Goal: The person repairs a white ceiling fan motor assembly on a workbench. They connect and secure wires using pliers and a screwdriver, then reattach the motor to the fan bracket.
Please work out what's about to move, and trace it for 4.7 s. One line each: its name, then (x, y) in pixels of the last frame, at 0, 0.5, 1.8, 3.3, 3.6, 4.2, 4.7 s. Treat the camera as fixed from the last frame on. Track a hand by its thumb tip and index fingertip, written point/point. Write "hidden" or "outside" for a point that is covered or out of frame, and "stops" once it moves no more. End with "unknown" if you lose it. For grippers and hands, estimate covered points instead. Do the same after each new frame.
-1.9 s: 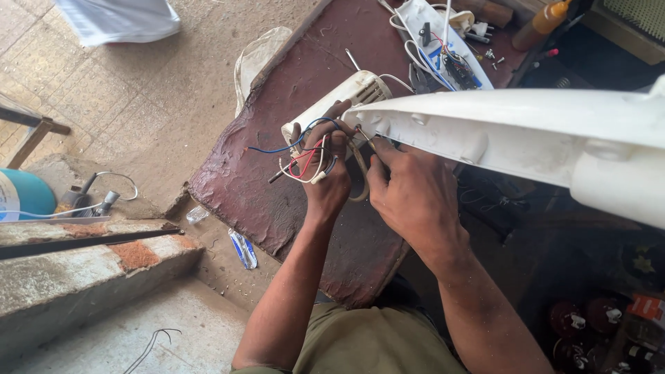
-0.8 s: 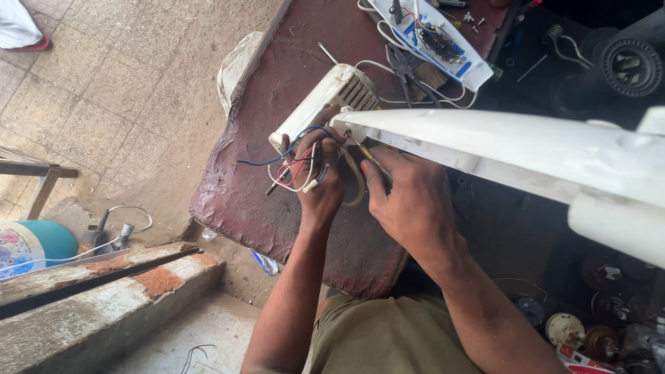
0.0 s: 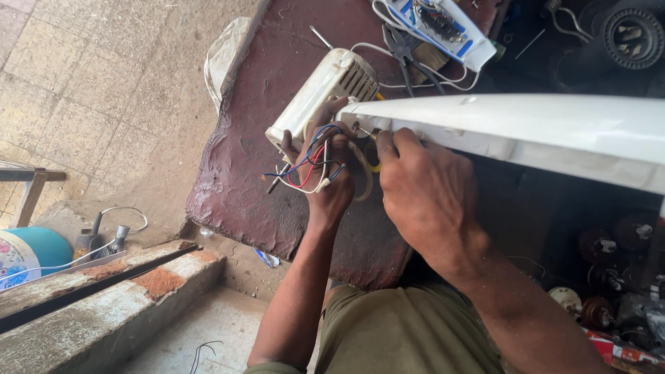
white fan motor with bracket and wires: (457, 123) (440, 137) (439, 158) (438, 160) (394, 147) (382, 119) (320, 103)
small yellow screwdriver: (371, 135) (369, 150) (377, 145) hidden hidden hidden hidden
left hand: (341, 135)/(344, 112) (349, 157)/(353, 135) (358, 144)/(366, 139) (321, 123)/(333, 114) (327, 120)/(331, 100) (353, 136)/(339, 126) (344, 144)/(332, 149)
right hand: (394, 166)/(388, 133) (369, 168)/(378, 160) (393, 164)/(387, 152) (441, 195)/(453, 165) (416, 141)/(431, 84) (374, 136)/(365, 107) (358, 116)/(350, 90)

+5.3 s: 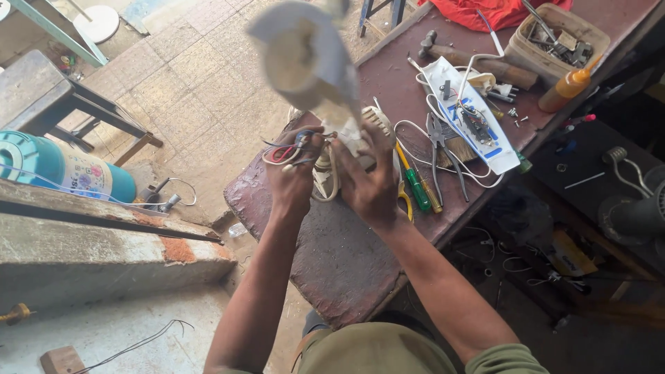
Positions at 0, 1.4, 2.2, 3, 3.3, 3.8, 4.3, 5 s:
white fan motor with bracket and wires: (327, 88) (389, 87) (408, 141) (414, 168) (442, 137) (451, 164) (449, 177) (458, 209)
left hand: (320, 138)/(320, 130) (313, 161)/(316, 151) (334, 176)/(328, 152) (344, 163)/(337, 133) (375, 134)/(382, 118) (372, 153)/(380, 139) (373, 155)/(379, 147) (370, 187)/(391, 153)
right hand: (338, 155)/(336, 138) (340, 151)/(334, 139) (344, 165)/(339, 155) (363, 171)/(362, 159) (359, 174)/(365, 163) (355, 190)/(363, 173) (354, 196)/(364, 182) (386, 199)/(390, 183)

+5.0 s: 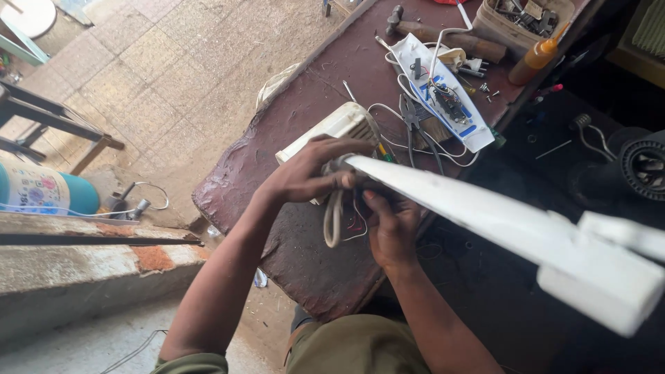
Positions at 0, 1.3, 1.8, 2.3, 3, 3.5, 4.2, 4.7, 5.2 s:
white fan motor with bracket and wires: (442, 197) (345, 82) (278, 90) (287, 99) (297, 107) stops
long yellow screwdriver with green handle: (382, 150) (382, 150) (378, 144) (381, 148) (358, 190) (355, 190) (366, 189) stops
left hand: (349, 185)/(368, 146) (323, 146)/(300, 125) (273, 116)/(269, 101) (267, 111)/(272, 100) (279, 110)/(279, 97) (278, 110)/(280, 96) (286, 116)/(290, 116) stops
right hand: (367, 195)/(370, 178) (366, 159)/(363, 148) (395, 184)/(397, 160) (393, 178)/(398, 162) (388, 233)/(387, 208) (388, 235)/(387, 210) (412, 225)/(401, 215) (395, 236)/(394, 224) (401, 236)/(410, 212)

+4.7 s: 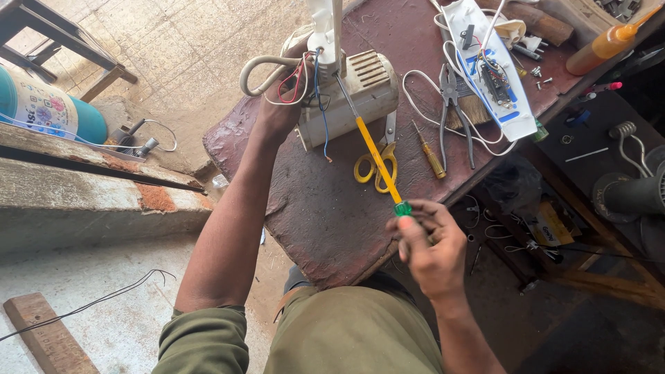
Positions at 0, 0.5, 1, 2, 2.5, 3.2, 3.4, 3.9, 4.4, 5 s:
long yellow screwdriver with green handle: (380, 162) (387, 159) (385, 161) (386, 162) (384, 163) (391, 163) (391, 163) (382, 164) (386, 166) (406, 173)
left hand: (310, 70)/(313, 72) (309, 71)/(314, 71) (310, 71)/(316, 76) (315, 67)/(319, 48) (315, 66)/(320, 57) (317, 71)/(324, 51) (316, 71)/(315, 74) (315, 68)/(318, 61) (318, 72)/(322, 53) (336, 90)/(318, 56)
right hand: (404, 218)/(404, 206) (411, 219)/(425, 196) (411, 218)/(421, 203) (411, 220)/(420, 200) (407, 219)/(410, 204) (416, 218)/(421, 201) (419, 219)/(431, 200) (409, 220)/(406, 206) (419, 217)/(413, 210) (431, 227)/(434, 211)

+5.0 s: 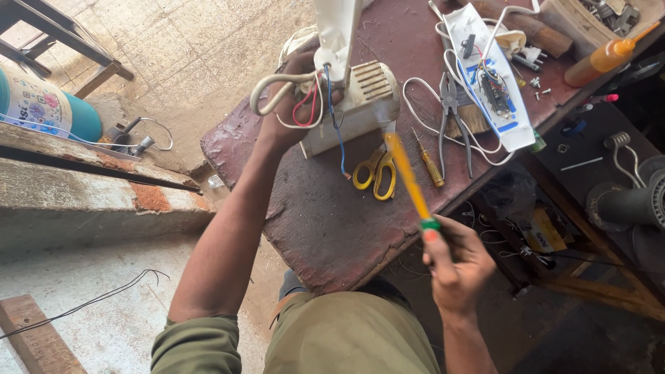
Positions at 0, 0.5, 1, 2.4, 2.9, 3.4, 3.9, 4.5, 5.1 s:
white fan motor with bracket and wires: (335, 64) (388, 52) (436, 110) (445, 130) (447, 130) (443, 129) (443, 137) (446, 127) (423, 115)
long yellow screwdriver with green handle: (409, 181) (409, 165) (373, 208) stops
left hand: (342, 96)/(325, 61) (344, 124)/(329, 94) (346, 142)/(332, 107) (351, 147)/(336, 116) (350, 143)/(337, 113) (346, 137)/(337, 111) (319, 172)/(339, 111) (346, 152)/(339, 117) (344, 141)/(334, 115)
right hand: (433, 235)/(436, 219) (404, 196)/(415, 182) (356, 160)/(381, 127) (376, 150)/(372, 136) (354, 167)/(373, 148) (346, 159)/(363, 137) (349, 166)/(354, 145) (356, 153)/(366, 143) (368, 180)/(367, 142)

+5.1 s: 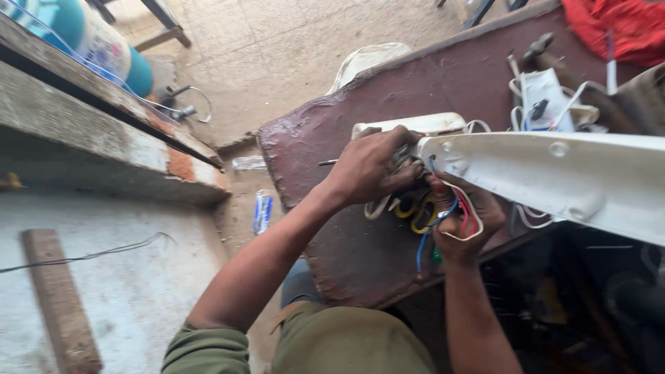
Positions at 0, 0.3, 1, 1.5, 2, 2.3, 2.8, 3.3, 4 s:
white fan motor with bracket and wires: (509, 168) (517, 182) (481, 225) (473, 238) (526, 195) (529, 104) (538, 115) (538, 115) (536, 127)
left hand: (415, 169)/(411, 141) (417, 171)/(413, 143) (421, 208)/(428, 177) (441, 235)/(449, 195) (414, 161)/(422, 141) (404, 133)/(410, 122) stops
right hand: (445, 218)/(440, 177) (433, 215)/(433, 180) (454, 242)/(448, 221) (467, 252)/(457, 235) (450, 197)/(455, 180) (419, 154)/(429, 143) (427, 152)/(435, 147) (428, 153)/(432, 152) (425, 159)/(436, 142)

